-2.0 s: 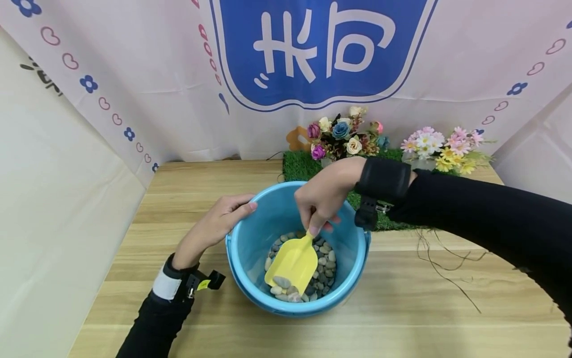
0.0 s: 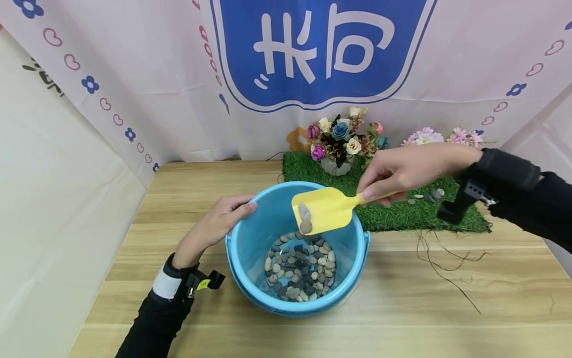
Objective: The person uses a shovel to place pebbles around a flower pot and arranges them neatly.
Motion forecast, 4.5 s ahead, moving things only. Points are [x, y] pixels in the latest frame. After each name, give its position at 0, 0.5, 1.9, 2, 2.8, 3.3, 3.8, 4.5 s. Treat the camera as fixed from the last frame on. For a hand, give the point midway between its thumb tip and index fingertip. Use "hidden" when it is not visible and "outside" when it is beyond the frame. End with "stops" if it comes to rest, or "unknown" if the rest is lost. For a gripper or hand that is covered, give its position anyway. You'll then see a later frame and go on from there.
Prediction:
yellow plastic shovel: [333, 208] [374, 183] [401, 204] [399, 203] [396, 201] [407, 204] [410, 172] [324, 191]
light gray oval pebble: [304, 212] [345, 178] [383, 195] [382, 195] [377, 194] [377, 194] [377, 194] hidden
round brown pebble: [306, 227] [343, 191] [365, 193] [365, 193] [365, 193] [365, 193] [365, 193] hidden
right hand: [364, 204] [406, 191] [413, 220] [409, 219] [404, 209] [423, 213] [430, 189] [348, 195]

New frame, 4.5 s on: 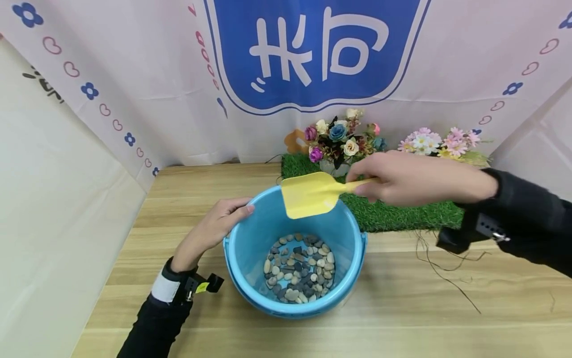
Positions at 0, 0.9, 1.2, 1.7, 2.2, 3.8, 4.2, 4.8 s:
yellow plastic shovel: [320, 192] [285, 231] [295, 239] [301, 247] [300, 248] hidden [299, 271] [295, 270]
right hand: [344, 196] [295, 218] [295, 222] [296, 227] [296, 227] unknown

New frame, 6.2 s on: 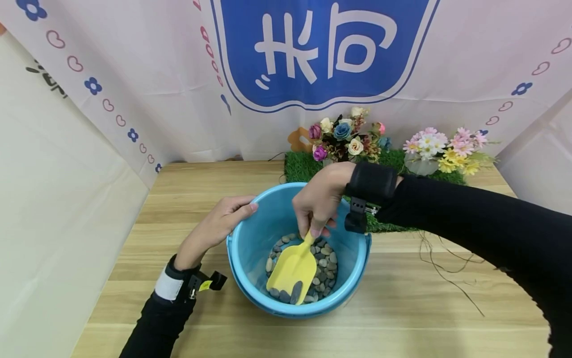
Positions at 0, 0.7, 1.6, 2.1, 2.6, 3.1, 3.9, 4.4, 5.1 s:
yellow plastic shovel: [297, 265] [301, 260] [316, 234] [331, 210] [359, 187] [382, 183] [380, 189] [378, 188] [374, 185]
long dark gray pebble: [297, 291] [296, 290] [303, 264] [313, 233] [337, 201] [360, 188] [360, 192] stops
right hand: [310, 238] [317, 234] [340, 218] [356, 201] [380, 188] [399, 186] [392, 194] [388, 194] [385, 189]

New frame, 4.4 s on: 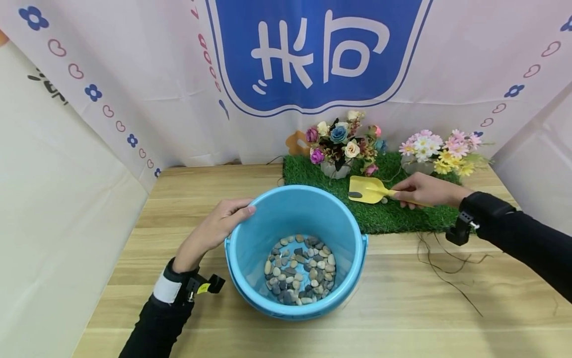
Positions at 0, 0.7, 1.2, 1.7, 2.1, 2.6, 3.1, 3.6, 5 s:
yellow plastic shovel: [374, 190] [371, 187] [375, 182] [354, 177] [313, 198] [300, 228] [309, 249] [316, 252] [289, 259]
right hand: [384, 195] [382, 191] [387, 188] [373, 187] [335, 201] [311, 222] [307, 227] [308, 224] [291, 240]

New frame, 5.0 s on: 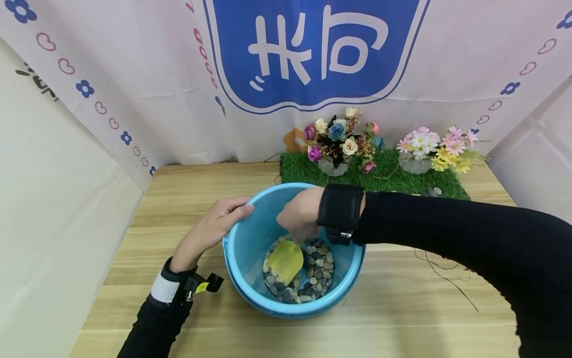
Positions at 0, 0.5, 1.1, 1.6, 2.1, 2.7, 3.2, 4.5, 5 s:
yellow plastic shovel: [288, 258] [288, 263] [288, 265] [289, 268] [289, 266] [289, 264] [290, 261] [307, 243] [320, 229]
small beige pebble: hidden hidden [269, 286] [269, 286] [266, 285] [263, 284] [260, 281] [309, 251] [329, 230]
right hand: [290, 238] [297, 242] [296, 242] [300, 243] [301, 240] [304, 237] [309, 232] [331, 222] [348, 212]

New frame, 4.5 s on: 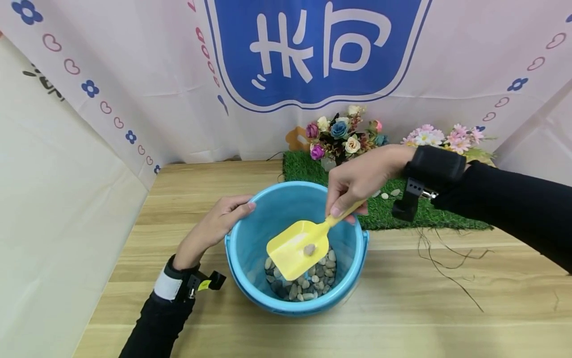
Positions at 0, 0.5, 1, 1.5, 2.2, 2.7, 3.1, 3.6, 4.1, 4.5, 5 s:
yellow plastic shovel: [307, 242] [321, 227] [344, 192] [371, 181] [373, 191] [374, 192] [374, 192] [372, 189] [350, 166] [325, 179] [298, 230]
small beige pebble: [309, 250] [329, 228] [351, 194] [377, 184] [372, 194] [356, 191] [335, 185] stops
right hand: [332, 221] [349, 211] [378, 184] [401, 180] [389, 193] [386, 192] [388, 194] [392, 193] [374, 177] [348, 183] [319, 221]

